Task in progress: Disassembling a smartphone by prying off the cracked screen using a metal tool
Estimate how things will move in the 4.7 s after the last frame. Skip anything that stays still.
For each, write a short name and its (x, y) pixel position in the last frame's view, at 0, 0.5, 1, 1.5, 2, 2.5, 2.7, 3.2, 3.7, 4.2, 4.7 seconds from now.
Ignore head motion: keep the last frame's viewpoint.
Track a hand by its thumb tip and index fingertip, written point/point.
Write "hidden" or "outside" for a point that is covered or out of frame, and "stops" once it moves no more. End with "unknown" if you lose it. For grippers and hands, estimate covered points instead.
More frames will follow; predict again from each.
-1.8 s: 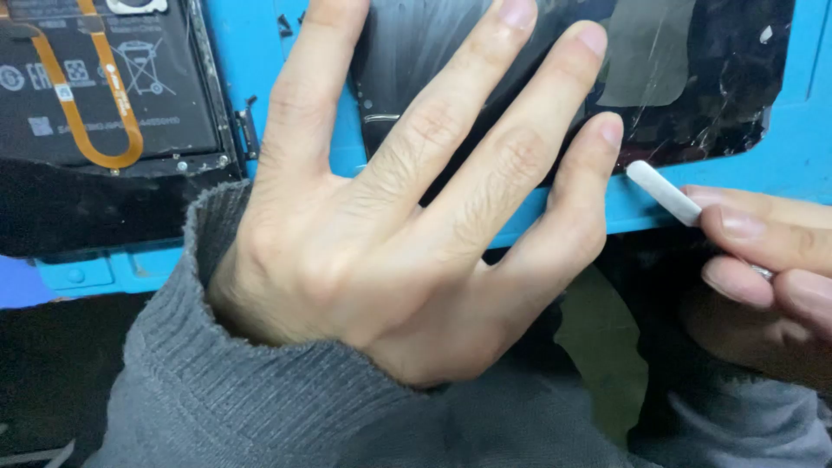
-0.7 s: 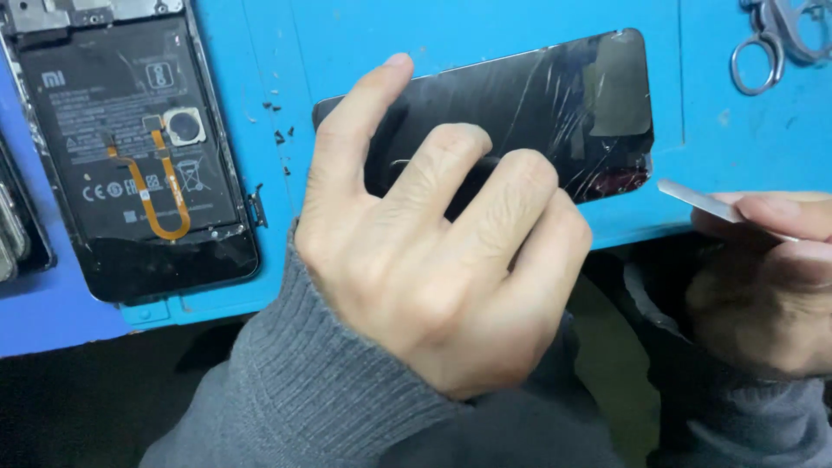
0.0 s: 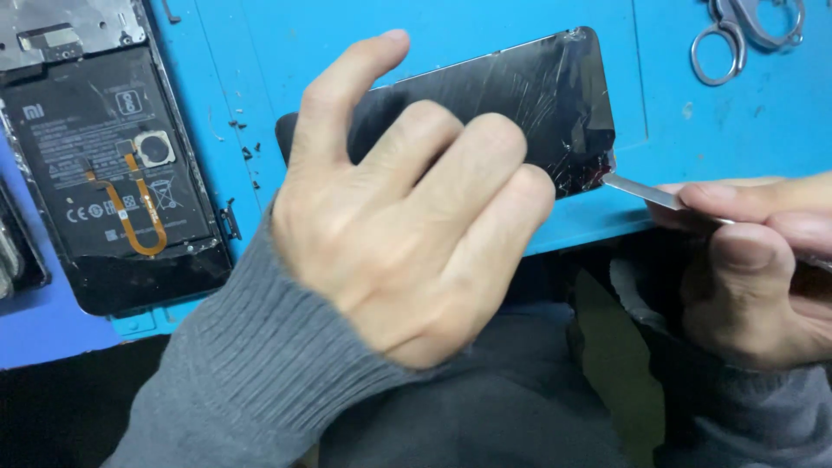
flat-tipped metal pry tool: (724, 222) (676, 259) (697, 234) (692, 247) (599, 288) (598, 295) (605, 299) (601, 295) (610, 291) (581, 306) (571, 310)
left hand: (501, 170)/(500, 217) (515, 412)/(457, 421) (485, 314)/(469, 227) (468, 248)/(488, 230) (302, 281)/(319, 271) (308, 296)/(341, 258) (339, 294)/(348, 259) (338, 285)/(349, 247) (347, 262)/(337, 263) (342, 268)/(342, 262) (357, 267)/(350, 257)
right hand: (746, 213)/(771, 220) (676, 248)/(713, 253) (677, 220)/(726, 237) (674, 223)/(736, 241) (567, 302)/(589, 290) (625, 304)/(561, 260) (632, 311)/(564, 260) (613, 305)/(579, 272) (617, 305)/(580, 251) (604, 321)/(542, 265) (595, 326)/(537, 269)

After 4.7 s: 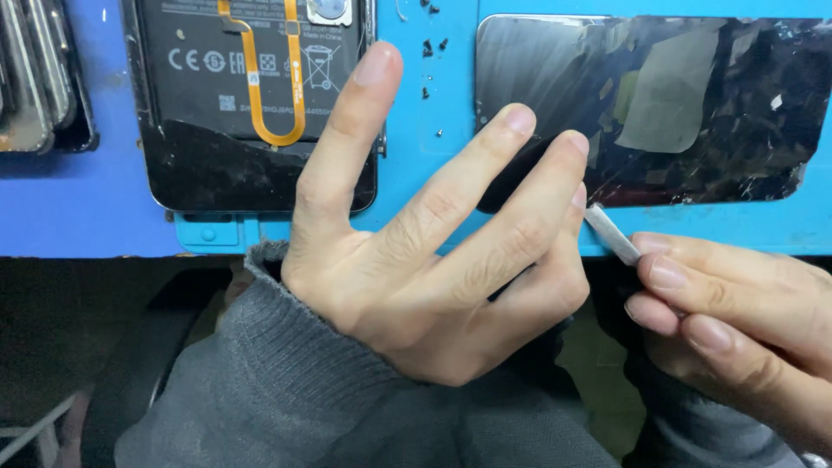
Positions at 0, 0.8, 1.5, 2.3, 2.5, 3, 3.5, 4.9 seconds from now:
flat-tipped metal pry tool: (686, 319) (673, 323) (694, 318) (680, 320) (691, 319) (686, 318) (676, 319) (711, 305)
left hand: (598, 220)/(560, 205) (593, 199)/(560, 210) (600, 220)/(567, 203) (599, 209)/(566, 206) (601, 217)/(568, 204) (605, 227)/(572, 202) (605, 214)/(571, 204) (659, 189)/(664, 169)
right hand: (708, 340)/(656, 269) (691, 340)/(643, 278) (721, 341)/(660, 278) (701, 348)/(648, 270) (713, 340)/(653, 276) (706, 337)/(653, 267) (692, 341)/(640, 271) (646, 317)/(729, 291)

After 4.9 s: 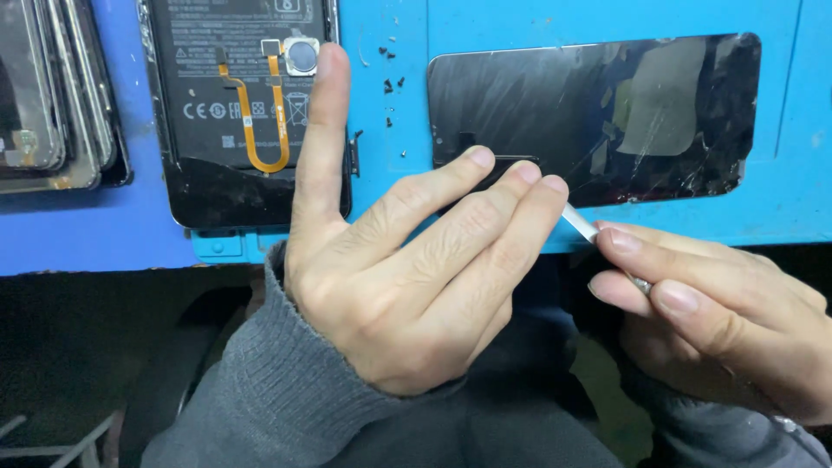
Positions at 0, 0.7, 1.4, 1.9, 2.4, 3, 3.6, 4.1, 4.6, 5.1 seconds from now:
flat-tipped metal pry tool: (658, 298) (755, 352) (731, 262) (712, 302) (674, 296) (685, 302) (668, 309) (689, 311) (668, 308) (661, 303)
left hand: (531, 199)/(563, 181) (508, 336)/(524, 347) unknown
right hand: (610, 313)/(662, 283) (772, 355)/(696, 325) (762, 266)/(794, 258) (677, 315)/(740, 315) (631, 305)/(684, 304) (714, 351)/(698, 302) (689, 344)/(623, 267) (707, 324)/(634, 271) (664, 358)/(671, 312) (679, 342)/(623, 262)

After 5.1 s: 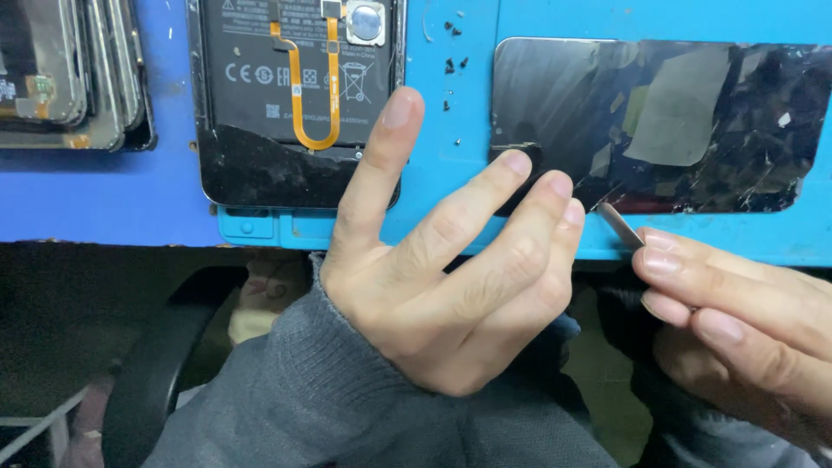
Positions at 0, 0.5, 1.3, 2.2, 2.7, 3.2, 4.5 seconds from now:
flat-tipped metal pry tool: (694, 311) (700, 312) (669, 327) (630, 327) (685, 309) (657, 325) (795, 299)
left hand: (584, 233)/(575, 223) (583, 244)/(579, 220) (582, 236)/(578, 226) (574, 231)/(577, 222) (583, 215)/(574, 223) (576, 230)/(578, 219) (614, 209)/(627, 249)
right hand: (709, 352)/(656, 265) (720, 338)/(655, 267) (691, 348)/(634, 274) (618, 333)/(605, 318) (692, 368)/(676, 274) (664, 360)/(641, 310) (768, 289)/(821, 309)

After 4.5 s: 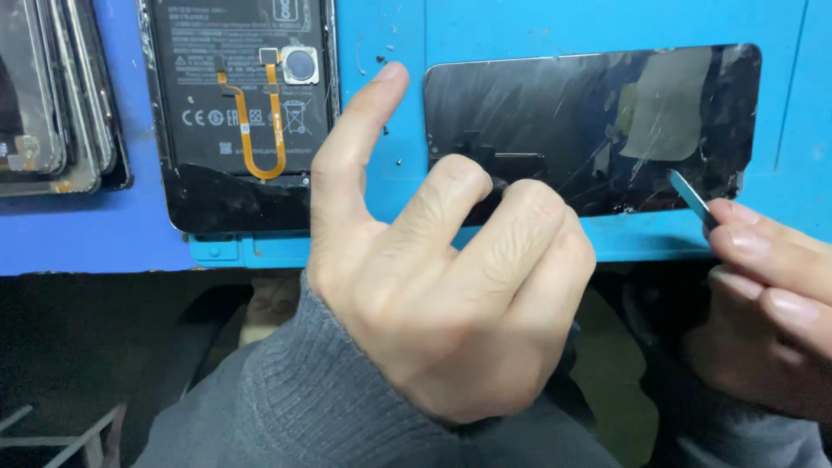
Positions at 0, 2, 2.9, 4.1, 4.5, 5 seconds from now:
cracked black phone screen: (591, 134) (591, 134) (732, 153) (760, 265) (650, 180) (716, 81)
flat-tipped metal pry tool: (763, 289) (795, 207) outside outside outside outside
left hand: (499, 215)/(536, 249) (513, 369)/(501, 446) (729, 221)/outside outside/(831, 229) (726, 145)/(690, 118) (815, 29)/outside
right hand: (738, 280)/(788, 298) (806, 245)/(806, 193) outside outside outside outside

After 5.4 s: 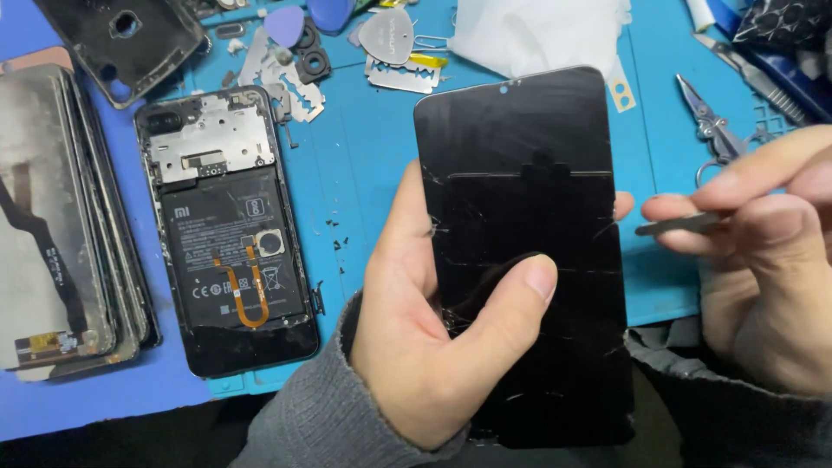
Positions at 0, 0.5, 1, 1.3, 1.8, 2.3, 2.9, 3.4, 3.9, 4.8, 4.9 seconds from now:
cracked black phone screen: (529, 260) (529, 266) (526, 268) (530, 268) (531, 274) (530, 276) (542, 284) (508, 240) (500, 235) stops
flat-tipped metal pry tool: (754, 217) (747, 224) (745, 237) (745, 233) (749, 241) (746, 242) (759, 218) (755, 233) (749, 257) (745, 241) (740, 246)
left hand: (550, 266)/(540, 162) (539, 269)/(523, 154) (537, 269)/(524, 156) (544, 272)/(532, 164) (546, 275)/(525, 162) (544, 275)/(529, 159) (557, 284)/(538, 167) (541, 251)/(469, 123) (538, 246)/(464, 120) (535, 248)/(464, 126) (537, 248)/(463, 129)
right hand: (777, 184)/(760, 179) (774, 207)/(731, 204) (767, 214)/(713, 220) (773, 221)/(747, 213) (769, 223)/(782, 212) (766, 223)/(781, 214) (769, 202)/(794, 198) (764, 197)/(723, 229) (747, 234)/(756, 223) (757, 217)/(714, 226) (754, 226)/(731, 225)

